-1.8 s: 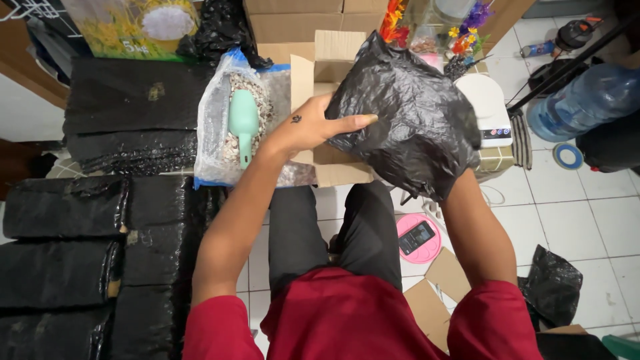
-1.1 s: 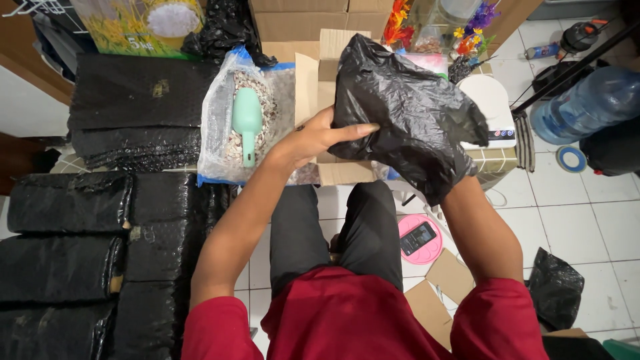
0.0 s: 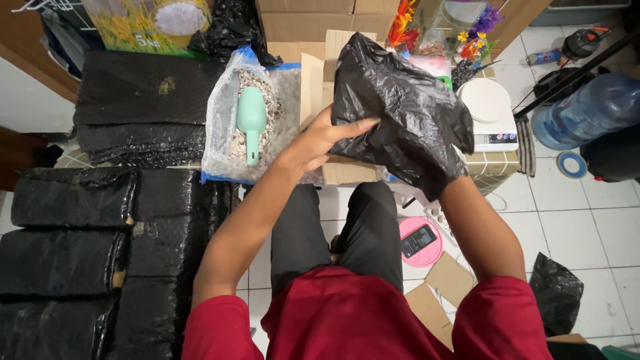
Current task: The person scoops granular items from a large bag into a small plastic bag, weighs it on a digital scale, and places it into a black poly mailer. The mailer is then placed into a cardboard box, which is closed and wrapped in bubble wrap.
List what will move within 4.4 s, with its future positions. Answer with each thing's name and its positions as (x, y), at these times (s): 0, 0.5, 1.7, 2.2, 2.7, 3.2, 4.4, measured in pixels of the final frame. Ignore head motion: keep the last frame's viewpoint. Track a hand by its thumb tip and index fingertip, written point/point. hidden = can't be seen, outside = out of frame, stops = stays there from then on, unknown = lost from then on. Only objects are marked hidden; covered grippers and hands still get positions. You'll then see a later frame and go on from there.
black plastic bag: (400, 112) (394, 109) (378, 69) (361, 49) (352, 57) (373, 59) (373, 63)
left hand: (367, 125)/(366, 105) (362, 118)/(359, 102) (329, 95)/(338, 80) (327, 78)/(336, 60) (315, 69)/(324, 49) (305, 64)/(328, 44) (328, 74)/(346, 59)
right hand: (430, 164)/(422, 157) (428, 100)/(415, 91) (528, 31)/(522, 37) (363, 124)/(353, 119) (381, 98)/(361, 85) (395, 97)/(376, 78) (391, 100)/(372, 88)

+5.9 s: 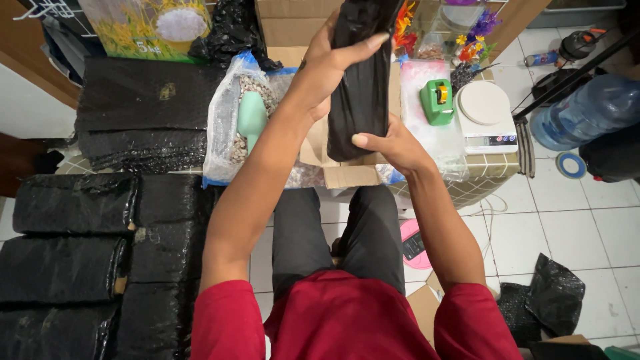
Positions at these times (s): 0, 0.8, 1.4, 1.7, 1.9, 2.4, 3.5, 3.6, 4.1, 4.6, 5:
black plastic bag: (360, 85) (371, 81) (368, 106) (389, 102) (394, 68) (378, 65) (353, 90) (352, 93) (351, 114) stops
small cardboard box: (345, 150) (345, 150) (345, 150) (345, 150) (345, 150) (345, 150) (345, 150) (345, 150) (350, 115) stops
left hand: (375, 45)/(374, 18) (318, 18)/outside (360, 62)/(375, 53) (369, 101)/(371, 96) (375, 115)/(373, 108) (354, 100)/(359, 99) (311, 102)/(306, 89) (312, 118)/(297, 93) (325, 145)/(323, 112) (328, 148)/(329, 119) (332, 144)/(329, 118)
right hand: (360, 139)/(355, 118) (371, 132)/(365, 118) (377, 147)/(367, 118) (396, 111)/(387, 82) (401, 71)/(391, 49) (361, 75)/(362, 62) (353, 121)/(365, 121) (355, 122)/(365, 121) (351, 140)/(353, 140) (357, 138)/(353, 143) (361, 156)/(356, 144)

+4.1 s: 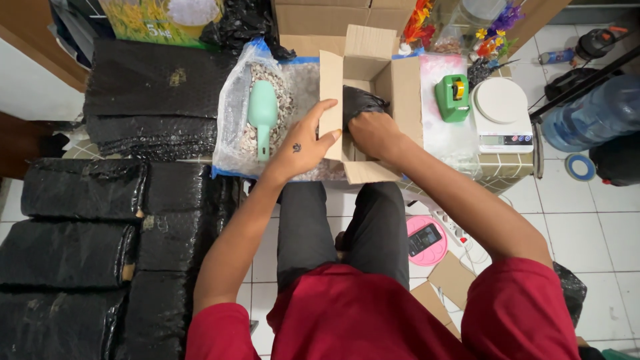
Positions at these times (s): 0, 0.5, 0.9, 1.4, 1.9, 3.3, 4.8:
black plastic bag: (362, 106) (362, 107) (362, 110) (359, 117) (357, 122) (352, 113) (361, 124)
small cardboard box: (368, 108) (369, 109) (369, 107) (368, 109) (369, 109) (378, 108) (378, 86)
left hand: (337, 138)/(336, 103) (340, 141)/(341, 111) (345, 136)/(342, 110) (345, 134)/(341, 110) (348, 144)/(342, 110) (372, 174)/(359, 133) (375, 166)/(355, 124)
right hand: (361, 134)/(363, 133) (367, 132)/(363, 137) (372, 150)/(367, 137) (356, 122)/(357, 104) (350, 120)/(354, 101) (348, 116)/(350, 95) unknown

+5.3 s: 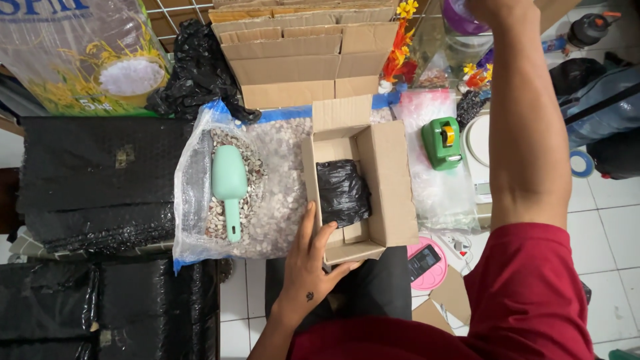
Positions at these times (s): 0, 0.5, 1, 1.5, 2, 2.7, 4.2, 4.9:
small cardboard box: (353, 186) (352, 188) (354, 200) (353, 208) (351, 211) (352, 213) (359, 205) (352, 204)
small white sticker: hidden hidden (369, 163) (334, 212) (337, 215) (351, 220) stops
left hand: (358, 263)/(334, 223) (358, 263)/(332, 222) (359, 273)/(337, 231) (358, 279)/(336, 236) (358, 281)/(336, 237) (357, 283)/(333, 243) (355, 162)/(352, 144) (343, 129)/(341, 131)

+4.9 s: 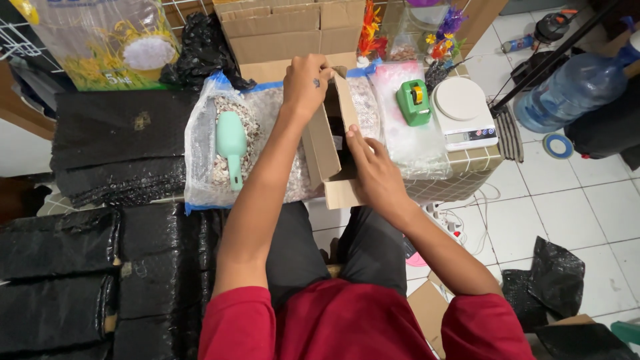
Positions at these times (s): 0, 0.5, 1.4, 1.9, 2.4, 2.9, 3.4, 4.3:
small cardboard box: (338, 135) (334, 137) (337, 141) (334, 139) (334, 132) (328, 130) (336, 133) (327, 142)
left hand: (327, 73)/(326, 76) (326, 74)/(325, 75) (329, 118)/(328, 99) (356, 227)/(343, 180) (337, 173)/(344, 160) (333, 172)/(340, 155) (342, 178)/(337, 164) (315, 137)/(299, 111)
right hand: (362, 176)/(351, 131) (353, 171)/(342, 143) (353, 164)/(358, 161) (359, 159)/(361, 159) (367, 157)/(366, 158) (352, 169)/(349, 165) (352, 118)/(353, 103) (345, 113)/(357, 110)

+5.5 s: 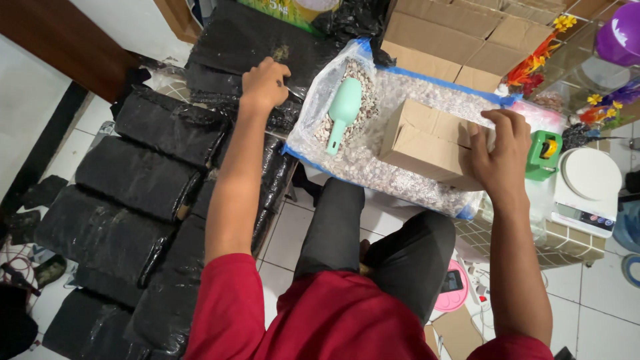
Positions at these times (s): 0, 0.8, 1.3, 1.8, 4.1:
small cardboard box: (435, 145) (435, 146) (483, 150) hidden hidden
black bubble wrap sheet: (258, 52) (279, 26) (419, 72) (436, 103) (456, 103)
left hand: (277, 90)/(287, 77) outside outside (474, 63)/(496, 2) unknown
right hand: (473, 130)/(483, 115) (470, 132)/(477, 114) (420, 170)/(433, 107) (528, 156)/(521, 144) (527, 190)/(535, 168)

